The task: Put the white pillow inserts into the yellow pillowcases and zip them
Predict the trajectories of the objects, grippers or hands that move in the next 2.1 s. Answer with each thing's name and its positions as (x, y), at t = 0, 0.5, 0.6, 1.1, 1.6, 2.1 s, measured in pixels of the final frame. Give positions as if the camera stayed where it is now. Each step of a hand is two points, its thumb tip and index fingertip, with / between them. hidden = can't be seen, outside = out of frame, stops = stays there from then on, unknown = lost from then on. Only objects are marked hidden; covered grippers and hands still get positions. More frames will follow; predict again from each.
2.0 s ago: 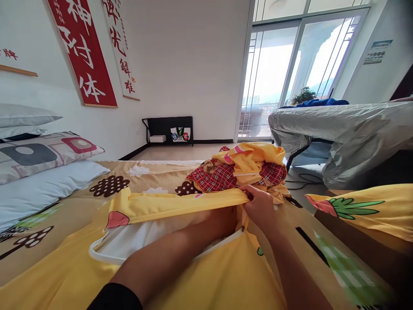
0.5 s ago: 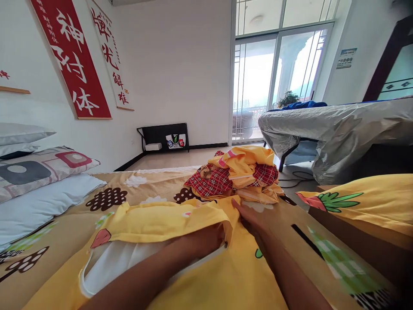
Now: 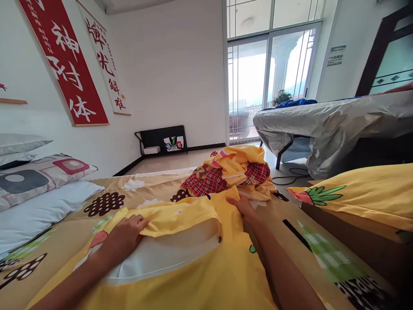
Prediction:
yellow cartoon pillowcase: (171, 258) (161, 249) (160, 256) (146, 282) (130, 270) (128, 272)
white pillow insert: (165, 254) (141, 277) (137, 293) (122, 302) outside outside
left hand: (140, 231)/(149, 225) (55, 250)/(75, 242) (47, 262)/(69, 258) (44, 267)/(58, 272) (18, 242)/(55, 233) (92, 187)/(112, 194)
right hand: (228, 198)/(229, 196) (235, 185)/(235, 189) (231, 184)/(233, 188) (230, 125)/(240, 139) (160, 27)/(194, 62) (199, 31)/(246, 60)

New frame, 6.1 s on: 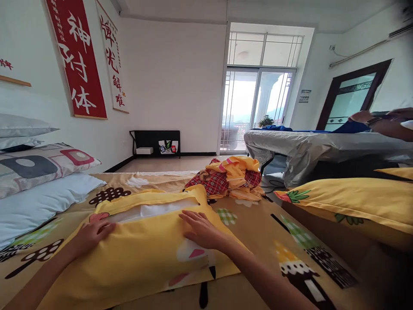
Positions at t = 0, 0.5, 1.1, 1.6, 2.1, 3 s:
yellow cartoon pillowcase: (142, 245) (136, 246) (127, 235) (139, 238) (146, 232) (148, 236)
white pillow insert: (152, 210) (147, 223) (156, 267) (162, 256) (165, 254) (170, 252)
right hand: (186, 235)/(180, 216) (186, 247)/(189, 227) (244, 309)/outside outside outside (264, 304)/outside

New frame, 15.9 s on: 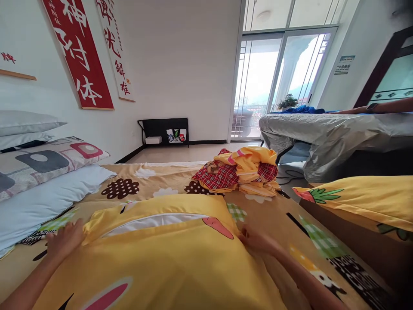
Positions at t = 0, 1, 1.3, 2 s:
yellow cartoon pillowcase: (158, 258) (161, 244) (163, 243) (159, 249)
white pillow insert: (155, 222) (131, 237) (135, 232) (159, 222)
right hand: (236, 230)/(236, 228) (209, 202)/(209, 200) (216, 199)/(215, 200) (213, 206)/(206, 202)

